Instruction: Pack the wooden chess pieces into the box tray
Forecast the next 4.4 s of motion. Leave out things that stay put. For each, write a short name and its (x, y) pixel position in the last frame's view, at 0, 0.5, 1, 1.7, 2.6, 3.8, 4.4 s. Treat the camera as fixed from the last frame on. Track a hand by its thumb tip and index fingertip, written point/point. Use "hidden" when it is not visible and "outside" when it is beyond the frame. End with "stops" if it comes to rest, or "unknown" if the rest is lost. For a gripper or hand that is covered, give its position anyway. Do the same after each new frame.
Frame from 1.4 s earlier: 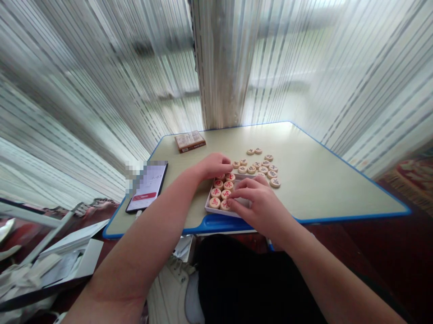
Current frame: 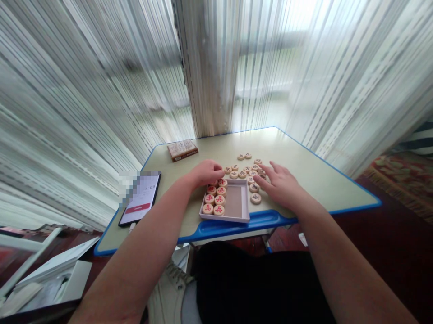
right hand: (256, 176)/(260, 165) (253, 178)/(257, 166) (252, 178)/(257, 166) (252, 178)/(256, 166) (252, 179)/(256, 167) (264, 173)/(258, 169) (247, 183)/(244, 172)

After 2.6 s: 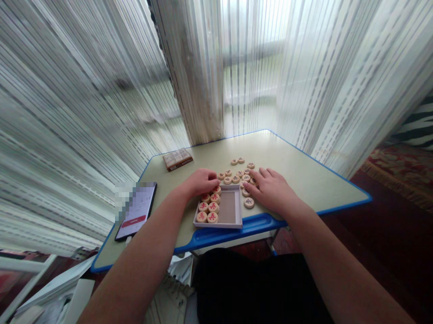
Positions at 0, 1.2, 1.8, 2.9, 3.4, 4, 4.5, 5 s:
right hand: (244, 183)/(249, 171) (255, 177)/(250, 173) (239, 188)/(236, 177) (242, 184)/(237, 186) (241, 183)/(234, 182) (239, 185)/(238, 185) (244, 185)/(237, 181) (244, 185)/(239, 181)

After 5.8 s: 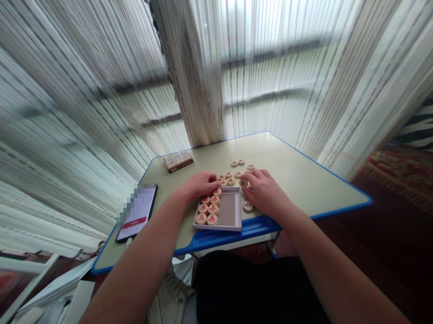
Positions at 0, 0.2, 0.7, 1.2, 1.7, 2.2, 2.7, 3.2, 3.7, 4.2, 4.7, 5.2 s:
left hand: (220, 184)/(215, 188) (221, 184)/(215, 188) (220, 184)/(216, 188) (222, 184)/(216, 188) (220, 184)/(212, 189) (219, 179)/(215, 185) (215, 173)/(213, 180) stops
right hand: (243, 186)/(239, 178) (244, 180)/(242, 173) (251, 171)/(247, 181) (240, 189)/(241, 180) (246, 186)/(242, 182) (258, 178)/(250, 176) (267, 176)/(258, 170) (266, 176)/(257, 171) (270, 173)/(259, 170) (265, 175)/(257, 174) (265, 179)/(256, 176) (264, 185)/(258, 186)

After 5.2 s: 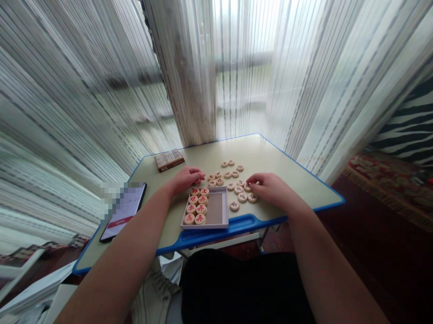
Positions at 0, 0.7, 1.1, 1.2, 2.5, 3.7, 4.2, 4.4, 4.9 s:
round wooden chess piece with black character: (241, 184) (241, 182) (249, 185) (252, 184) (221, 197) (220, 197) (217, 198) (217, 200) (218, 202)
right hand: (251, 184)/(246, 185) (237, 181)/(232, 174) (253, 182)/(250, 183) (256, 180)/(251, 181) (219, 196)/(218, 195) (220, 201)/(215, 201) stops

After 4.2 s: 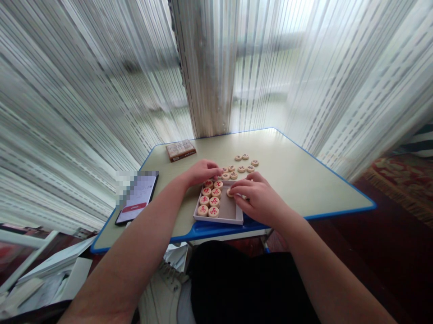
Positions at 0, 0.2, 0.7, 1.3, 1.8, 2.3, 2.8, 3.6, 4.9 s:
round wooden chess piece with black character: (255, 163) (255, 163) (255, 163) (255, 163) (255, 163) (255, 163) (255, 163) (254, 161) (240, 163)
left hand: (225, 172)/(221, 177) (224, 171)/(221, 177) (226, 172)/(221, 176) (225, 172)/(221, 177) (225, 173)/(221, 177) (224, 173)/(220, 177) (225, 167)/(221, 174) (217, 149)/(217, 141) (231, 154)/(231, 156)
right hand: (235, 195)/(228, 196) (234, 195)/(229, 193) (233, 197)/(228, 196) (233, 194)/(229, 190) (233, 196)/(231, 195) (238, 189)/(232, 189) (263, 159)/(254, 155) (253, 160)/(252, 160) (242, 165)/(237, 161)

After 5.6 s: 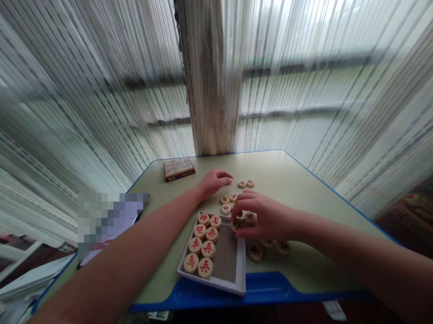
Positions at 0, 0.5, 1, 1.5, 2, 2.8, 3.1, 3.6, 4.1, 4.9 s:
round wooden chess piece with black character: (238, 225) (239, 225) (240, 226) (234, 214) stops
round wooden chess piece with black character: (256, 201) (256, 201) (256, 201) (256, 201) (256, 201) (256, 201) (256, 198) (239, 199) (234, 232) (232, 232)
right hand: (239, 234)/(234, 223) (239, 231)/(235, 226) (242, 229)/(235, 224) (246, 208)/(243, 208) (256, 286)/(250, 260) (253, 199)/(251, 191) (258, 201)/(258, 200) (239, 203)/(231, 197) (235, 240)/(228, 228) (232, 239)/(225, 230)

